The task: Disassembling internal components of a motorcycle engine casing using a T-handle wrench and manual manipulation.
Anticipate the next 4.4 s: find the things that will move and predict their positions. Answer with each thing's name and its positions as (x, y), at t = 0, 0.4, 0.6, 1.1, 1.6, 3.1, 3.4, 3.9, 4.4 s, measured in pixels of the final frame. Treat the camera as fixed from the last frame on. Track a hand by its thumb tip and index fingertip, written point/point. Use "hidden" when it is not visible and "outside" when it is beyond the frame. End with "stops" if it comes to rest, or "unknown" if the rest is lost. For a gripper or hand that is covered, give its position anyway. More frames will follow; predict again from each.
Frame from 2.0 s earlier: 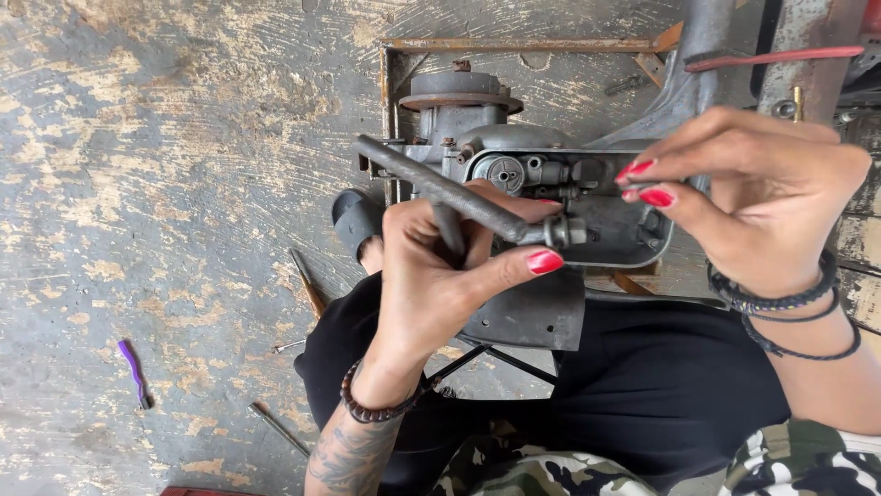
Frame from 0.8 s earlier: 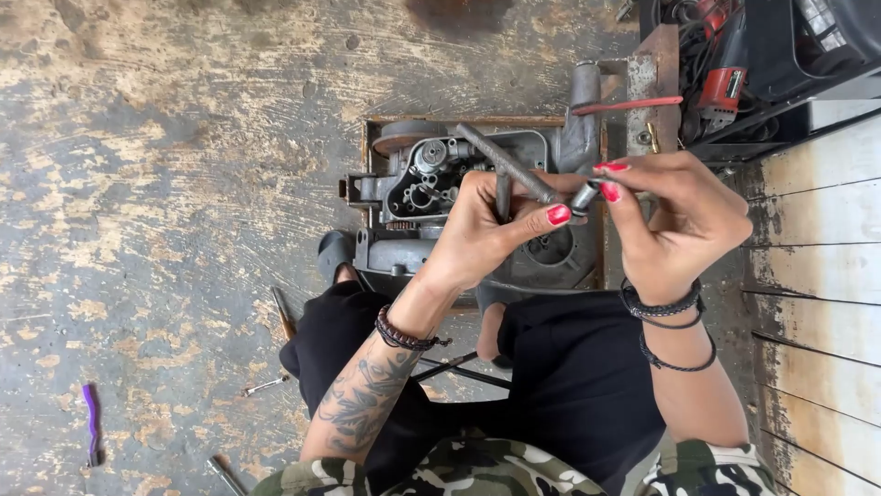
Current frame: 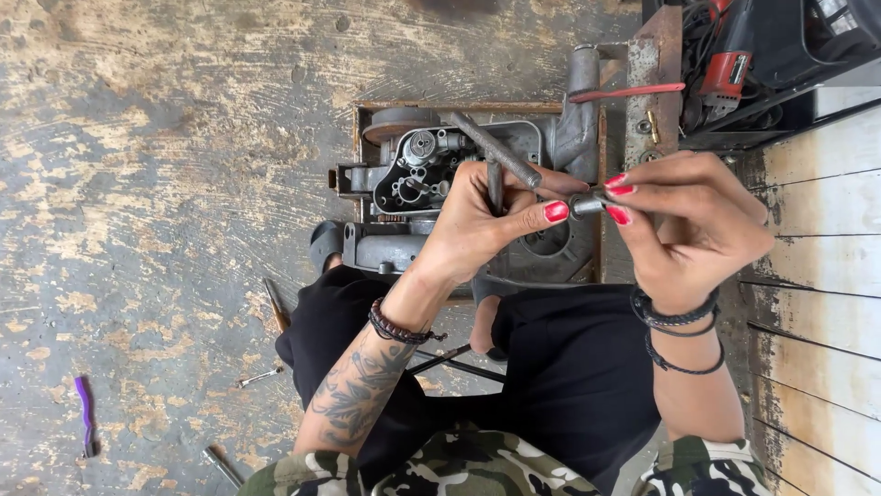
metal T-handle wrench: (494, 171) (492, 167) (493, 167) (498, 169) (495, 165) (492, 178) (496, 169) (477, 150) (424, 171)
short steel bolt: (585, 205) (588, 209) (590, 210) (596, 216) (594, 223) hidden hidden hidden hidden
small metal washer: (604, 198) (608, 208) (611, 211) (586, 217) (584, 219) hidden hidden hidden hidden
left hand: (565, 209)/(576, 185) (566, 208)/(578, 190) (569, 212)/(579, 191) (572, 215)/(576, 199) (574, 223)/(578, 188) (531, 193)/(529, 188) (527, 189)/(515, 186) (503, 190)/(509, 181) (434, 164)/(437, 213)
right hand: (619, 201)/(626, 193) (611, 218)/(629, 207) (612, 234)/(631, 209) (577, 230)/(607, 199) (591, 231)/(603, 199) (741, 249)/(734, 239) (588, 262)/(590, 258) (556, 256)/(573, 270) (554, 258)/(570, 269)

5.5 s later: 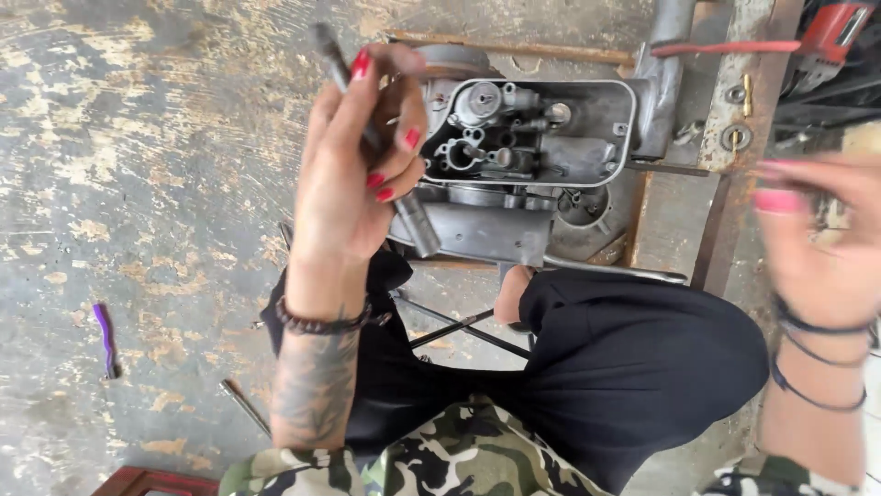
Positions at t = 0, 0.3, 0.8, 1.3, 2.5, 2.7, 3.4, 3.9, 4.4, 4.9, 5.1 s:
metal T-handle wrench: (374, 141) (331, 142) (286, 141) (287, 99) (365, 133) (380, 137) (379, 157) (386, 147) (384, 160) (382, 148) (381, 141)
left hand: (371, 74)/(422, 75) (318, 66)/(373, 63) (261, 70)/(322, 68) (318, 79)/(369, 76) (387, 123)/(417, 139) (411, 132)/(424, 126) (428, 140)/(434, 163) (370, 164)/(367, 90) (272, 112)/(363, 102) (266, 98)/(367, 94) (273, 86)/(378, 84)
right hand: (763, 188)/(766, 172) (540, 145)/(558, 112) (549, 138)/(569, 114) (553, 137)/(569, 119) (429, 110)/(435, 81) (411, 135)/(412, 98) (403, 150)/(378, 135) (418, 122)/(388, 117) (393, 148)/(407, 132) (388, 142)/(434, 144) (387, 149)/(429, 154)

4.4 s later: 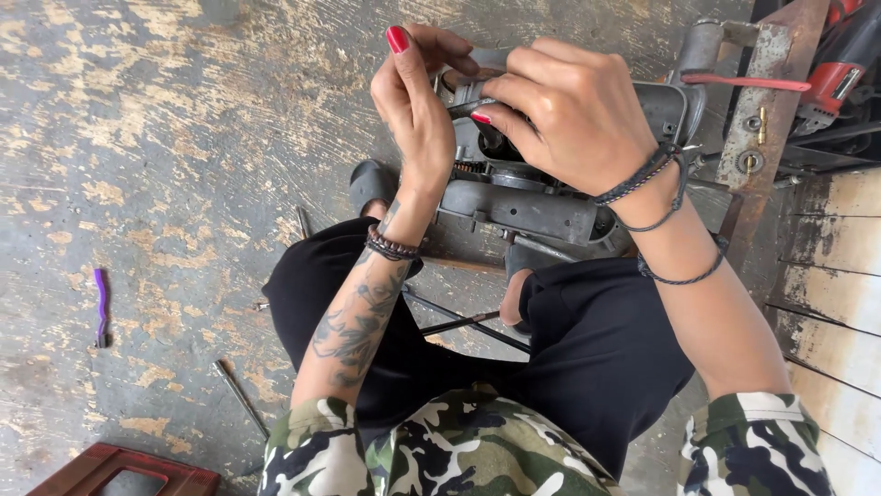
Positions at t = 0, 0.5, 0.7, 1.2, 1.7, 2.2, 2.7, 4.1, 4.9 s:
metal T-handle wrench: (472, 110) (469, 101) (470, 93) (491, 107) (482, 126) (455, 115) (413, 81) (467, 93) (474, 112)
left hand: (398, 43)/(464, 53) (396, 30)/(467, 48) (408, 18)/(481, 39) (399, 9)/outside (362, 6)/outside (376, 10)/outside outside (461, 136)/(468, 98) (489, 136)/(465, 148)
right hand: (477, 103)/(491, 91) (467, 102)/(512, 106) (465, 108)/(504, 116) (495, 23)/(469, 51) (413, 72)/(446, 119) (435, 92)/(465, 113) (428, 85)/(446, 99) (418, 108)/(497, 58) (454, 143)/(454, 74)

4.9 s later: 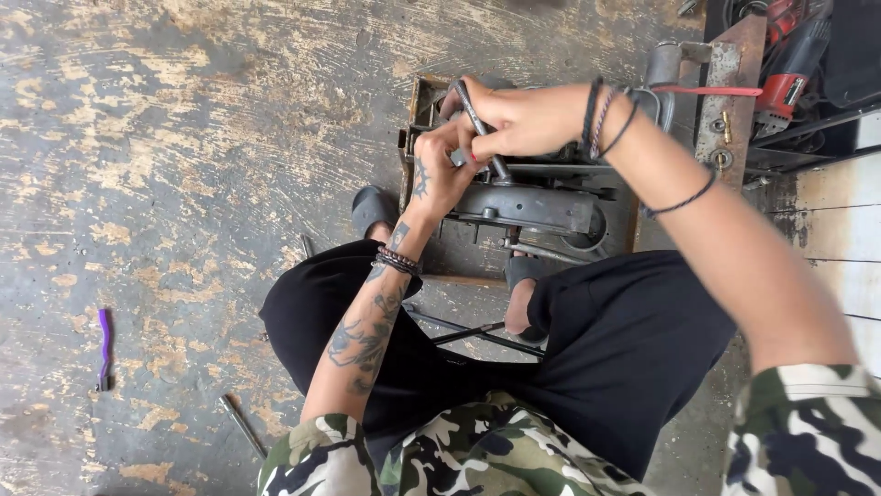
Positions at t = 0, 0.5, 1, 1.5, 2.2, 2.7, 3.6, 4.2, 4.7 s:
metal T-handle wrench: (478, 127) (463, 137) (458, 143) (489, 110) (453, 112) (464, 135) (449, 116) (469, 139) (459, 159)
left hand: (490, 148)/(469, 160) (481, 149)/(481, 134) (496, 146)/(489, 142) (481, 133)/(481, 145) (507, 152)/(500, 138) (500, 144)/(489, 149) (489, 161)/(482, 156) (483, 161)/(494, 152) (503, 144)/(486, 133)
right hand: (464, 151)/(459, 94) (464, 136)/(444, 119) (478, 161)/(453, 90) (458, 87)/(485, 81) (500, 143)/(453, 109) (418, 181)/(448, 159) (469, 146)/(445, 120) (428, 174)/(453, 184) (484, 126)/(465, 124)

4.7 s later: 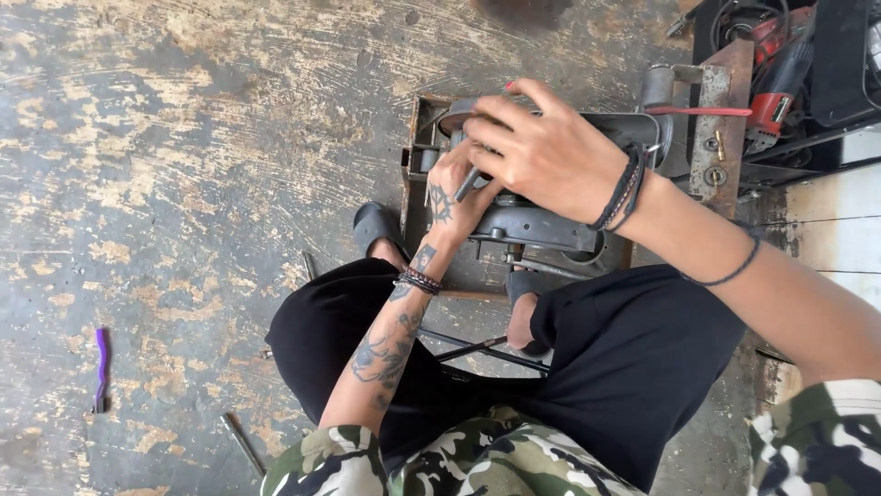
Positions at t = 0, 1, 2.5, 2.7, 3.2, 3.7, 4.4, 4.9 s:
metal T-handle wrench: (471, 179) (475, 170) (483, 148) (479, 149) (479, 145) (488, 153) (490, 153) (495, 148)
left hand: (512, 164)/(495, 153) (497, 166)/(499, 160) (457, 29)/outside (454, 17)/outside outside outside (477, 167)/(470, 122) (498, 159)/(495, 117)
right hand: (496, 148)/(478, 146) (488, 172)/(506, 158) (503, 158)/(492, 149) (496, 156)/(486, 143) (498, 159)/(486, 144) (518, 156)/(488, 147) (508, 146)/(487, 118) (485, 166)/(500, 155)

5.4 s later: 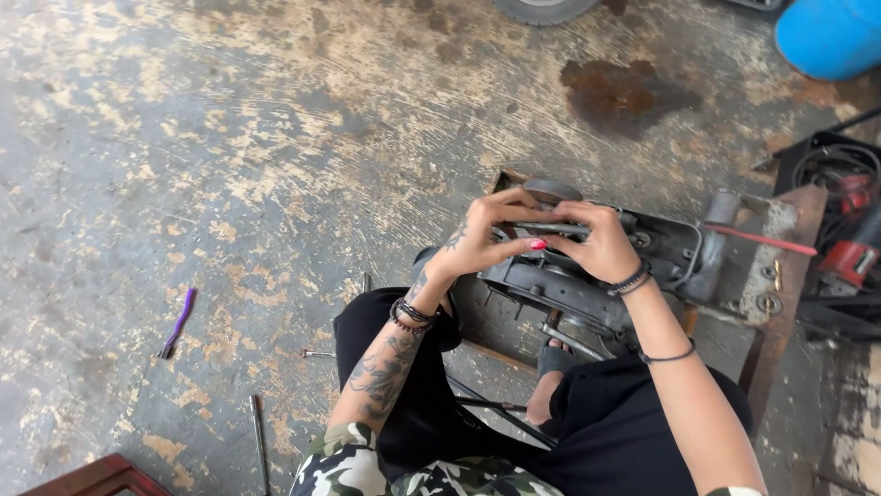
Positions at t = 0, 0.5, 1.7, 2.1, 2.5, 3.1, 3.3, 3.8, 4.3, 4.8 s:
left hand: (547, 236)/(552, 215) (523, 200)/(532, 199) (550, 234)/(539, 227) (556, 237)/(555, 227) (561, 235)/(545, 229) (554, 238)/(539, 229) (555, 238)/(554, 226) (558, 238)/(547, 226) stops

